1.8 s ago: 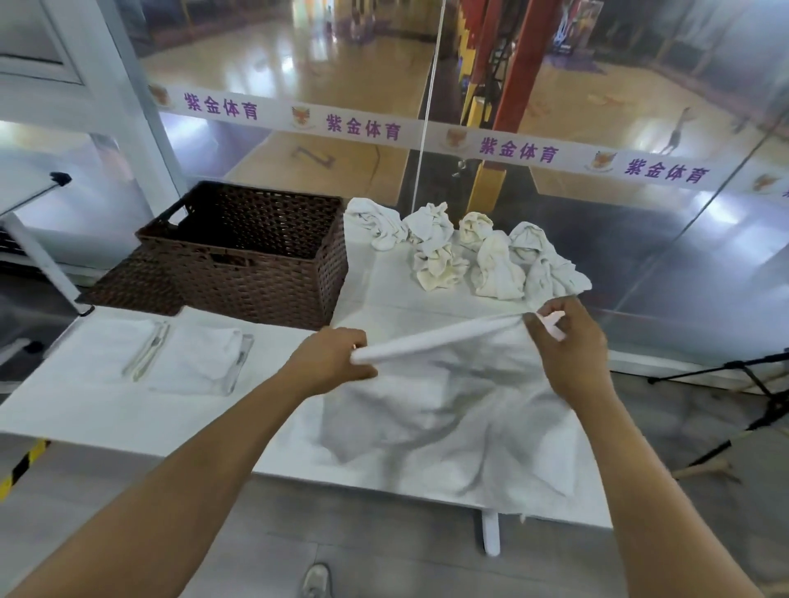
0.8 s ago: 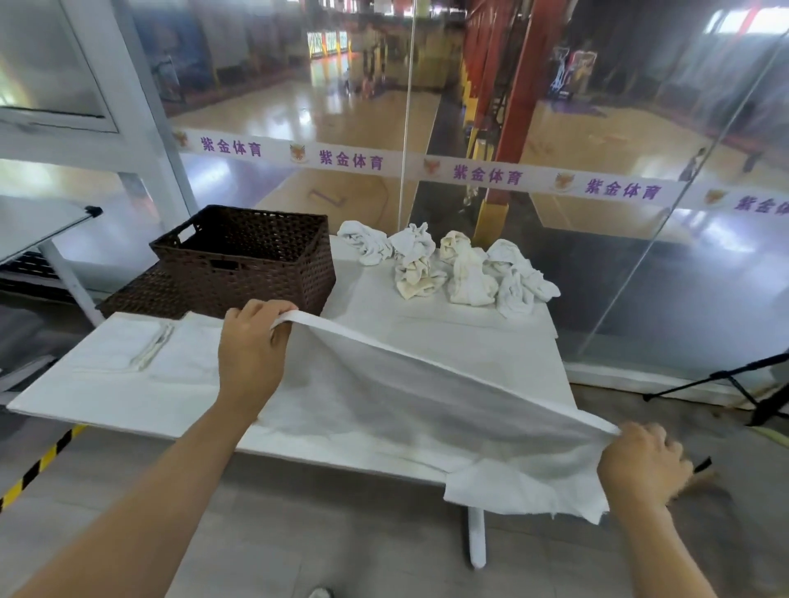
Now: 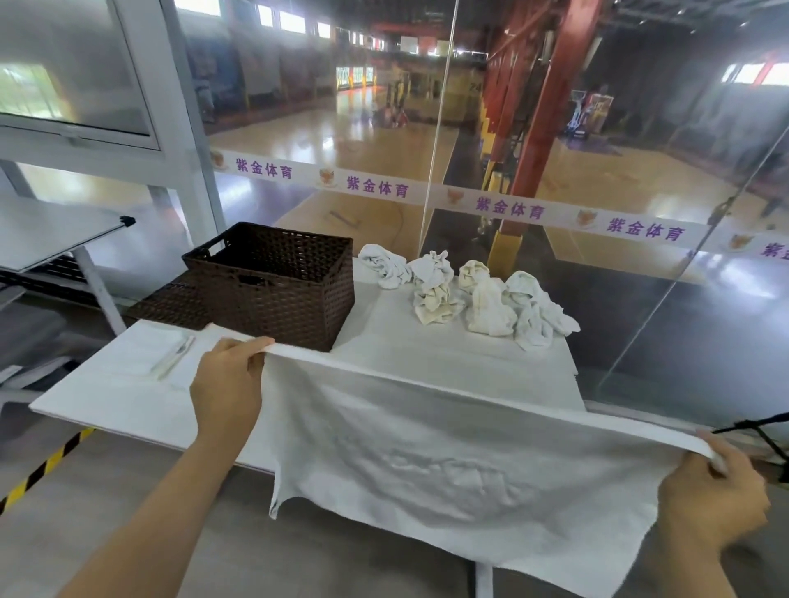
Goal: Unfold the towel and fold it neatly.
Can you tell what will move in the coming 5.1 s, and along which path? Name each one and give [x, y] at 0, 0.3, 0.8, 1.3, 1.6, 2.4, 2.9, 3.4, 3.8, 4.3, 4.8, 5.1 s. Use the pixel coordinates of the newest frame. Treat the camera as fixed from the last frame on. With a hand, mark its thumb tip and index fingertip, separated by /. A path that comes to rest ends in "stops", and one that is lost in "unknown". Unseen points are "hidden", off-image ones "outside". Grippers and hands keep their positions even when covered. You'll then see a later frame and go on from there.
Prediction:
white embossed towel: [459, 466] [443, 470] [437, 419] [444, 401] [449, 391] [442, 408] [453, 406] [495, 413] [502, 418] [523, 424] [504, 401] [476, 391]
left hand: [251, 354]/[263, 340] [251, 369]/[262, 358] [311, 322]/[313, 320] [353, 319]/[354, 315] [361, 319]/[361, 318] [425, 402]/[415, 386] [459, 451]/[453, 420] [594, 533]/[574, 496] [637, 544]/[612, 525] [650, 526]/[645, 522] [575, 461]/[583, 470] [496, 434]/[507, 443]
right hand: [701, 454]/[695, 436] [670, 440]/[672, 424] [601, 387]/[599, 377] [574, 366]/[572, 362] [562, 358]/[559, 361] [522, 438]/[533, 416] [555, 437]/[547, 417] [601, 439]/[587, 417] [588, 406]/[580, 388] [605, 391]/[594, 383] [562, 334]/[553, 322] [507, 318]/[504, 303]

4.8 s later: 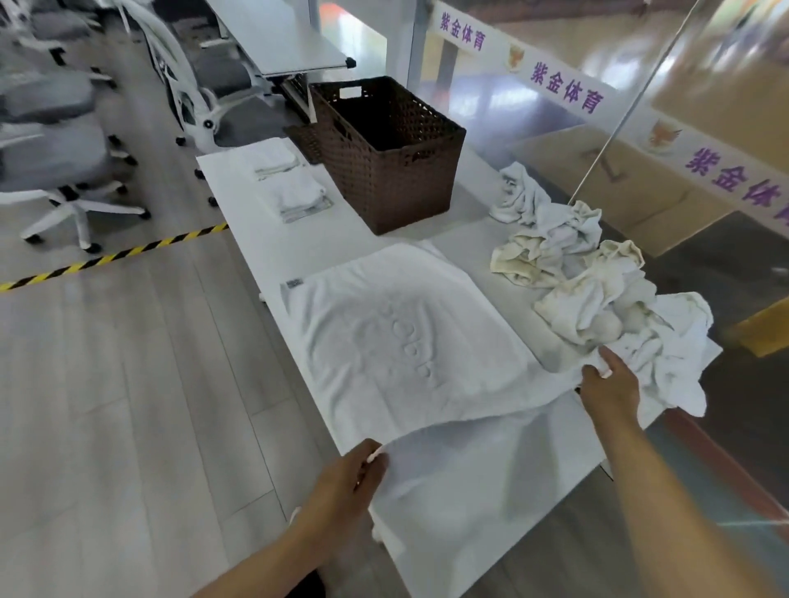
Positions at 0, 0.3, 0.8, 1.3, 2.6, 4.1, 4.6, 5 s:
white embossed towel: [407, 358] [391, 327] [381, 296] [378, 303] [373, 304] [323, 283] [351, 278] [369, 300]
left hand: [384, 457]/[385, 473] [334, 360]/[336, 377] [294, 286]/[306, 293] [284, 280]/[292, 285] [293, 285]/[285, 286] [255, 246]/[263, 245] [348, 210]/[333, 216] [375, 231]/[368, 238]
right hand: [588, 367]/[600, 348] [526, 295]/[550, 281] [461, 222]/[483, 219] [422, 235]/[439, 231] [329, 399]/[356, 402] [318, 389]/[325, 375] [425, 323]/[408, 333] [444, 336]/[440, 350]

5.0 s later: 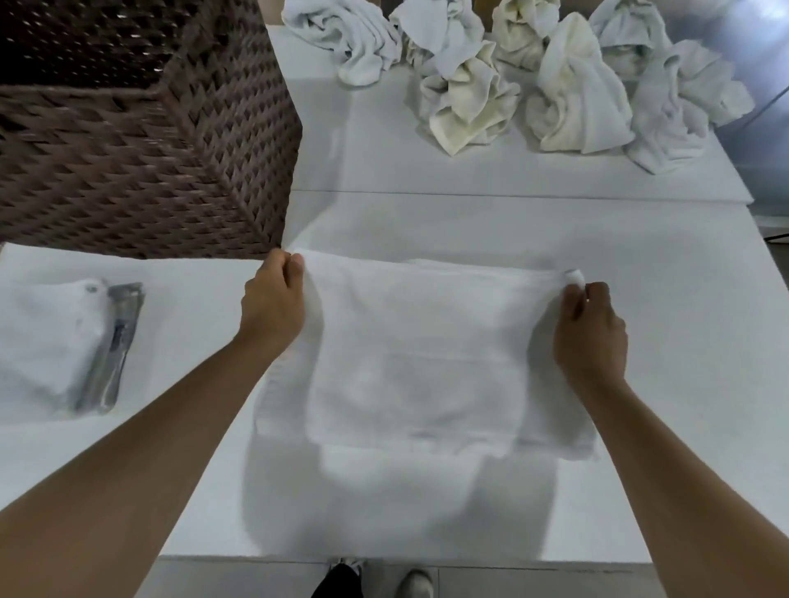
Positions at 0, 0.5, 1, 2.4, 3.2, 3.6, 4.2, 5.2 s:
white embossed towel: [425, 355] [427, 357] [420, 350] [454, 397] [442, 472] [436, 429] [442, 410] [327, 391]
left hand: [294, 255]/[293, 277] [309, 262]/[300, 263] [413, 414]/[416, 376] [394, 561]/[408, 525] [391, 567]/[370, 506] [353, 432]/[356, 430] [393, 410]/[378, 363] [283, 483]/[251, 434]
right hand: [582, 286]/[581, 306] [564, 284]/[572, 300] [506, 330]/[494, 298] [516, 551]/[516, 518] [548, 499]/[548, 480] [515, 422]/[526, 407] [527, 397]/[532, 397] [344, 443]/[372, 389]

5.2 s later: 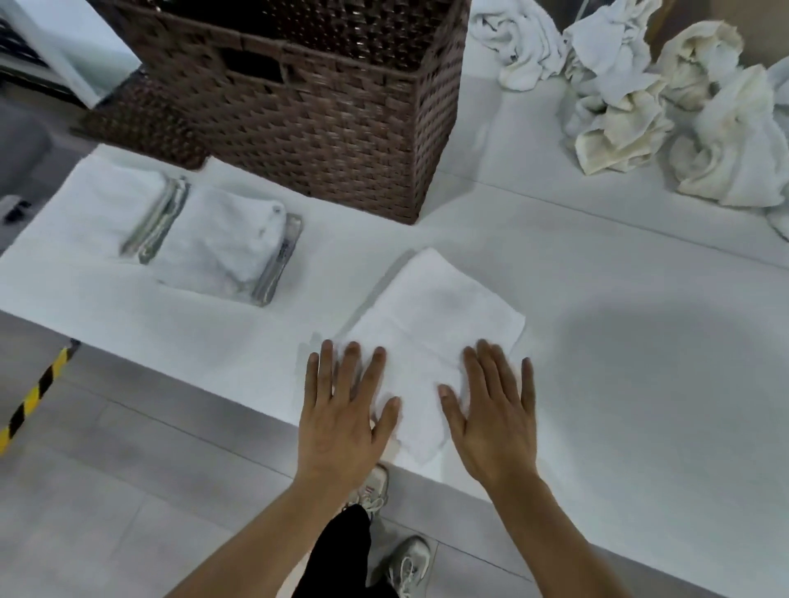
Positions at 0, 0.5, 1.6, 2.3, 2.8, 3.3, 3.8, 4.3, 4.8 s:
white embossed towel: [425, 345] [370, 291] [358, 266] stops
cream yellowish towel: [619, 123] [619, 123] [619, 123] [619, 123] [610, 140] [579, 231] [546, 310] [600, 311] [560, 301]
left hand: [390, 400]/[373, 355] [341, 355]/[318, 316] [473, 242]/[488, 209] [671, 96]/[671, 77] [603, 144]/[644, 123] [578, 231]/[601, 206] [576, 242]/[586, 245] [640, 104]/[653, 119] outside
right hand: [448, 385]/[472, 353] [397, 310]/[413, 275] [571, 259]/[589, 208] [702, 150]/[712, 119] [702, 180]/[710, 155] [623, 259]/[612, 204] [610, 280]/[607, 274] outside outside

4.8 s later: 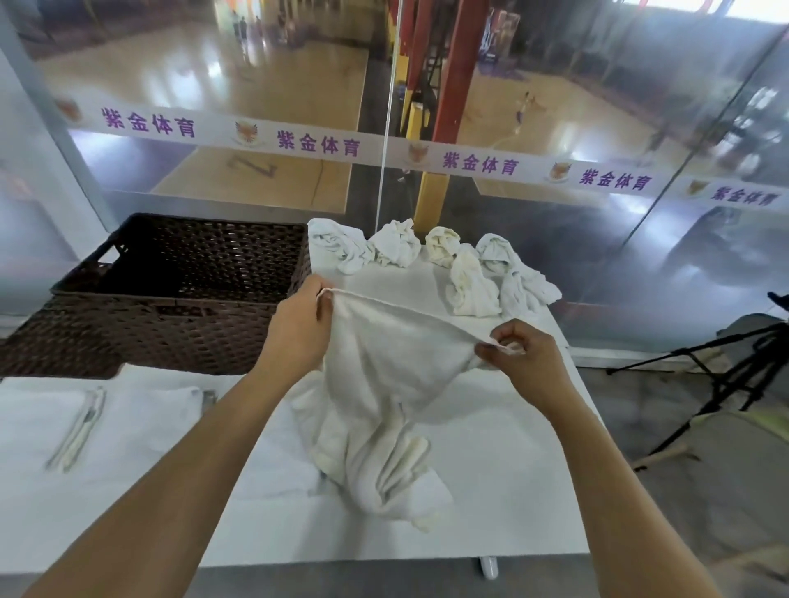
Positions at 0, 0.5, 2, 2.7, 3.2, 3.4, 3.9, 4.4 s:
cream yellowish towel: [382, 401] [468, 418] [506, 497] [494, 465] [459, 427] [457, 425] [452, 423] [445, 428]
left hand: [327, 290]/[333, 300] [504, 298]/[496, 307] [346, 427]/[347, 471] [300, 371]/[302, 389] [316, 333]/[317, 338] [321, 332]/[318, 338] [360, 338]/[343, 324] [459, 440]/[447, 412]
right hand: [477, 349]/[491, 345] [503, 293]/[524, 278] [738, 526]/[730, 522] [658, 388]/[655, 397] [589, 347]/[592, 352] [577, 340]/[578, 346] [550, 352]/[552, 341] [553, 426]/[548, 403]

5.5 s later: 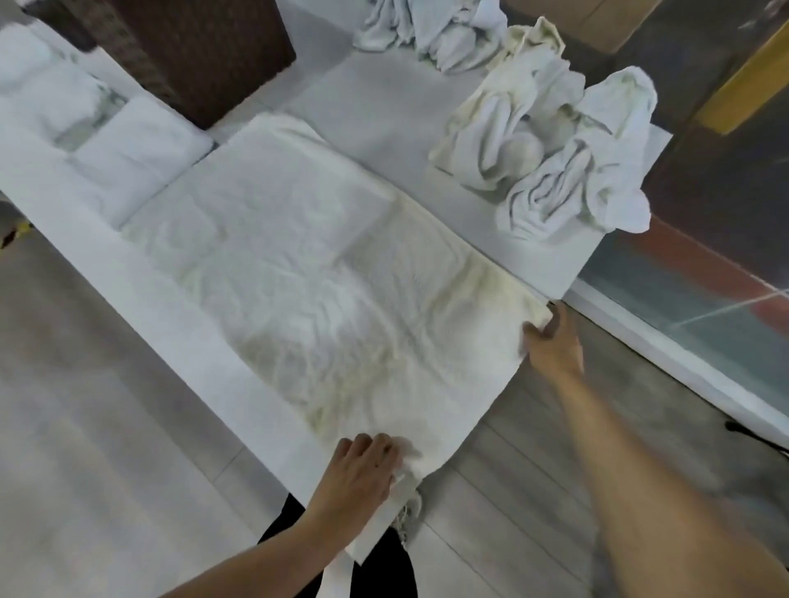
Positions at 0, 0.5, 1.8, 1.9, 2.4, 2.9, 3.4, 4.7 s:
cream yellowish towel: [339, 296] [334, 304] [186, 231] [196, 233] [213, 224] [237, 239] [232, 254] [154, 250]
left hand: [386, 495]/[393, 460] [389, 478]/[379, 471] [92, 257]/[82, 282] [99, 251]/[95, 277] [116, 242]/[110, 257] [132, 250]/[113, 252] [138, 261]/[131, 268] [100, 163]/[105, 179]
right hand: [528, 324]/[554, 305] [544, 309]/[546, 314] [295, 81]/[274, 87] [290, 88]/[272, 97] [272, 112]/[262, 112] [264, 324]/[282, 319] [240, 375]/[232, 384] [263, 265]/[270, 274]

